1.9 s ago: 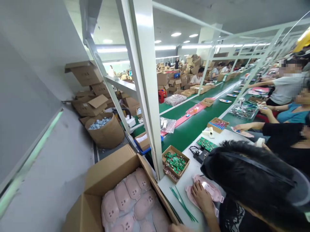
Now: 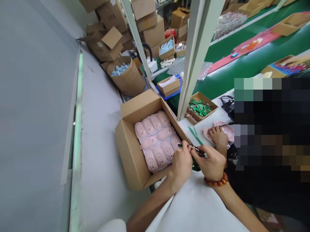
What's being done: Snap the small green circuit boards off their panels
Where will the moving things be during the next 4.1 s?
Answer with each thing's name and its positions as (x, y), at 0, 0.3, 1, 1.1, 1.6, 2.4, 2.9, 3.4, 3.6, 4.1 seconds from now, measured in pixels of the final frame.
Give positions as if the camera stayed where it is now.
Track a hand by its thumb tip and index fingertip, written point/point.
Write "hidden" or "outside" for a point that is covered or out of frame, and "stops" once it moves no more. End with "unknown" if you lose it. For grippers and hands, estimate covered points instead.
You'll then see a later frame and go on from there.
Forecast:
green circuit board panel: (193, 155) (193, 153) (193, 156) (193, 157) (185, 162) (179, 152) (178, 149) (178, 151) (171, 159) (184, 161)
small green circuit board: hidden hidden hidden hidden hidden hidden hidden hidden (195, 144) (186, 148)
left hand: (189, 147)/(190, 148) (186, 144)/(185, 139) (186, 149)/(185, 149) (186, 150)/(185, 150) (177, 151)/(176, 150) (173, 141)/(173, 139) (169, 140)/(171, 140) unknown
right hand: (194, 147)/(196, 153) (195, 144)/(197, 145) (192, 147)/(195, 143) (192, 148)/(193, 144) (191, 150)/(188, 147) (190, 124)/(192, 128) (182, 135)/(182, 137) (189, 145)/(190, 144) (197, 141)/(198, 139) (184, 149)/(185, 149)

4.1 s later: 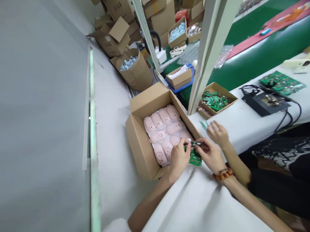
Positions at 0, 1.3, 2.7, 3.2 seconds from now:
green circuit board panel: (195, 157) (193, 163) (204, 163) (196, 157)
small green circuit board: (197, 144) (204, 148) (207, 143) (207, 134)
left hand: (190, 145)/(191, 144) (190, 150)/(191, 149) (197, 147)/(196, 148) (192, 144)/(190, 141)
right hand: (195, 144)/(196, 145) (205, 148)/(209, 151) (208, 144)/(208, 140) (201, 132)/(206, 131)

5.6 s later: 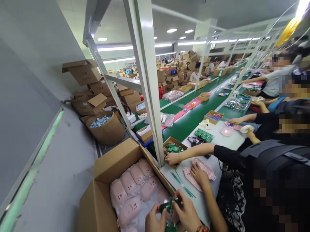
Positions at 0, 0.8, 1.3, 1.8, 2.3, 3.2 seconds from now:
green circuit board panel: (170, 220) outside outside (162, 214) (165, 209) (174, 214)
small green circuit board: hidden (174, 209) (177, 201) hidden hidden hidden
left hand: (163, 209)/(164, 209) (169, 218)/(171, 223) (168, 209)/(169, 211) (152, 202)/(156, 204) (163, 208)/(165, 206) (172, 212)/(174, 209)
right hand: (173, 201)/(174, 199) (181, 209)/(178, 203) (168, 199)/(171, 199) (165, 175)/(164, 179) (167, 206)/(167, 204) (177, 210)/(178, 213)

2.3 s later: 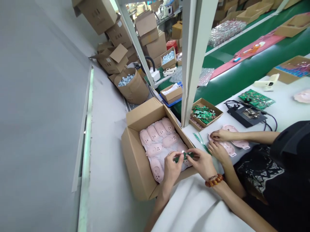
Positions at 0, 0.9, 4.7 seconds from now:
green circuit board panel: (183, 157) (192, 162) hidden
left hand: (182, 156)/(184, 155) (189, 160)/(192, 159) (155, 177)/(152, 173)
right hand: (186, 155)/(185, 154) (195, 160)/(195, 162) unknown

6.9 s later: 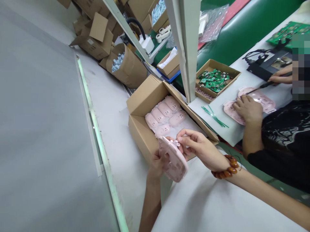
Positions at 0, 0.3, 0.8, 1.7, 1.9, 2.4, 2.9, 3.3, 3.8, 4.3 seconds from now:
pink plastic casing shell: (172, 159) (183, 160) (171, 152) (179, 148) (173, 146) (168, 132) (169, 133) (174, 133) (182, 136) (173, 139)
small pink plastic button piece: (176, 142) hidden hidden hidden hidden (175, 144) (176, 146) (175, 151) (181, 153) (177, 154)
left hand: (168, 154)/(171, 145) (173, 155)/(177, 151) (167, 149)/(171, 147) (168, 148)/(173, 142) (165, 145)/(168, 141) (167, 142)/(159, 131) (180, 149)/(167, 133) (182, 150)/(168, 134) (185, 153)/(174, 137) (178, 155)/(167, 136)
right hand: (176, 141)/(180, 144) (173, 151)/(179, 147) (185, 128)/(188, 135) (178, 143)/(180, 141) (177, 138)/(179, 137) (179, 144)/(177, 143) (178, 145)/(178, 145) (179, 149)/(190, 139) (180, 151)/(189, 157) (178, 151)/(181, 153)

